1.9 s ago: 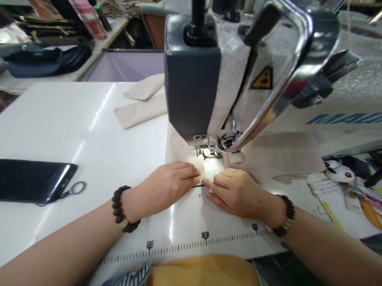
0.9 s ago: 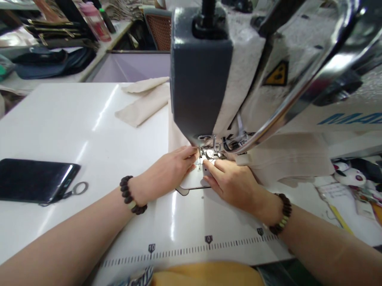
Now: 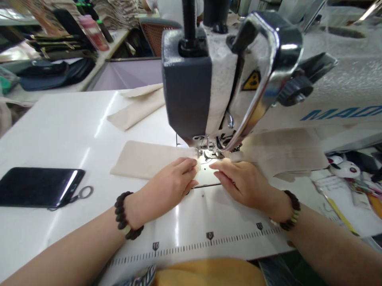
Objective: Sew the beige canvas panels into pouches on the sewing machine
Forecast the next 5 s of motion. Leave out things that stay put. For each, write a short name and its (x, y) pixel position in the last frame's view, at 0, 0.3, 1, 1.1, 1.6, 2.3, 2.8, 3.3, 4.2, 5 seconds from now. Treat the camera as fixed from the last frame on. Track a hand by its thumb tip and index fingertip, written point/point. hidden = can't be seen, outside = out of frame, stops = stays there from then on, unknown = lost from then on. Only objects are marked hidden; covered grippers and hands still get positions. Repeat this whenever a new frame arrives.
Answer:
folded beige canvas pouch: (154, 161) (160, 184) (159, 175) (158, 167) (159, 154) (153, 156) (147, 201) (162, 183) (183, 159) (182, 151)
left hand: (199, 181)/(199, 176) (206, 190)/(204, 183) (199, 184)/(205, 182) (197, 177)/(203, 176) (191, 161)/(200, 158) (181, 169)/(191, 158) (163, 231)/(188, 211) unknown
right hand: (216, 173)/(211, 172) (213, 186)/(210, 184) (207, 190)/(206, 180) (206, 185)/(203, 173) (204, 179)/(202, 165) (211, 175)/(206, 171) (214, 183)/(201, 178) (217, 179)/(207, 174) (213, 184)/(207, 182) (213, 179)/(203, 170)

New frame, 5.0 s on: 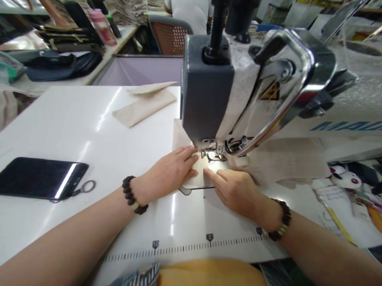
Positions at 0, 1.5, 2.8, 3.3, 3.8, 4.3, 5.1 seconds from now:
folded beige canvas pouch: (186, 151) (182, 137) (163, 139) (159, 145) (158, 145) (157, 153) (160, 175)
left hand: (198, 171)/(198, 163) (201, 164)/(200, 164) (199, 169)/(200, 162) (198, 170)/(198, 165) (198, 169)/(197, 166) (198, 173)/(198, 169) (204, 185)/(200, 180)
right hand: (215, 181)/(205, 172) (215, 177)/(204, 165) (238, 139)/(243, 155) (241, 135)/(241, 152) unknown

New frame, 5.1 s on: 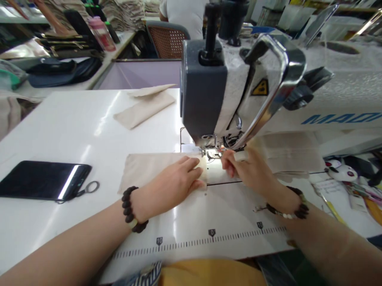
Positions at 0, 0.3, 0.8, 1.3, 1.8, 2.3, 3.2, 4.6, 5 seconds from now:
folded beige canvas pouch: (162, 172) (165, 178) (166, 175) (164, 162) (164, 149) (164, 147) (153, 115) stops
beige canvas panel with patch: (283, 154) (283, 154) (283, 154) (283, 154) (283, 154) (283, 154) (263, 159) (274, 212) (256, 241)
left hand: (205, 181)/(201, 178) (207, 188)/(202, 183) (203, 191)/(206, 189) (196, 174)/(203, 172) (194, 160)/(203, 157) (192, 162)/(201, 155) (190, 161)/(187, 147) (230, 210)/(245, 189) (238, 242)/(241, 233)
right hand: (223, 151)/(224, 165) (212, 181)/(213, 181) (212, 190)/(214, 188) (209, 177)/(207, 170) (208, 172)/(206, 163) (208, 172)/(206, 163) (258, 156)/(259, 156) (305, 258)/outside (291, 250)/(284, 258)

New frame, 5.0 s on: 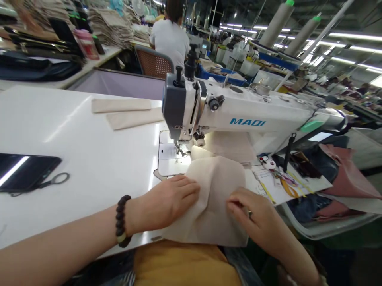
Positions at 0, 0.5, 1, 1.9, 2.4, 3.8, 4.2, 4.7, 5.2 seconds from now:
beige canvas panel with patch: (209, 200) (197, 212) (198, 216) (203, 220) (204, 217) (182, 211) (181, 207) (174, 197) (161, 179)
stack of beige canvas panels: (226, 148) (226, 148) (226, 148) (226, 148) (226, 148) (228, 154) (236, 157) stops
left hand: (197, 202)/(201, 201) (165, 207)/(180, 205) (154, 211)/(179, 207) (162, 216)/(183, 207) (160, 210)/(182, 204) (144, 205)/(161, 204) (142, 196)/(160, 196) (129, 197)/(141, 193) (125, 190)/(127, 195)
right hand: (231, 205)/(229, 214) (236, 193)/(236, 174) (241, 181)/(238, 168) (243, 188)/(232, 178) (235, 169)/(225, 171) (232, 138)/(238, 133) (218, 176)/(211, 169) (226, 216)/(202, 201) (189, 187)/(185, 184)

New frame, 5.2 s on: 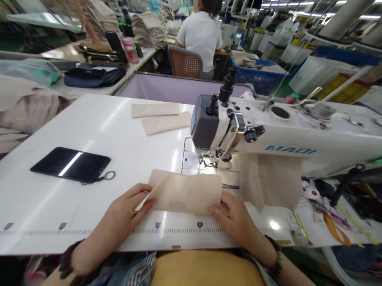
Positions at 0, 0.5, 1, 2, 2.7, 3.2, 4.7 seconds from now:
beige canvas panel with patch: (184, 192) (175, 196) (177, 197) (176, 198) (175, 197) (177, 197) (189, 158)
left hand: (154, 198)/(155, 200) (142, 199)/(139, 178) (146, 202)/(151, 194) (147, 198)/(150, 190) (147, 199)/(149, 190) (148, 201)/(156, 186) (196, 176)/(196, 171)
right hand: (210, 206)/(206, 201) (206, 200)/(200, 195) (205, 202)/(202, 201) (204, 200)/(203, 200) (206, 199)/(204, 196) (206, 196)/(208, 191) (206, 182)/(198, 177)

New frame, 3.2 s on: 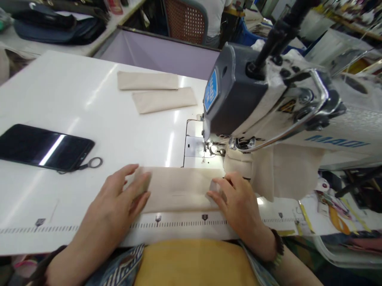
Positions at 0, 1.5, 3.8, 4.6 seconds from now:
beige canvas panel with patch: (179, 189) (192, 145) (192, 129) (192, 124)
left hand: (145, 193)/(154, 177) (201, 165)/(200, 159) (200, 155)/(200, 163) (202, 153)/(204, 150)
right hand: (212, 188)/(213, 181) (213, 172)/(203, 166) (208, 167)/(205, 156) (209, 166)/(207, 161)

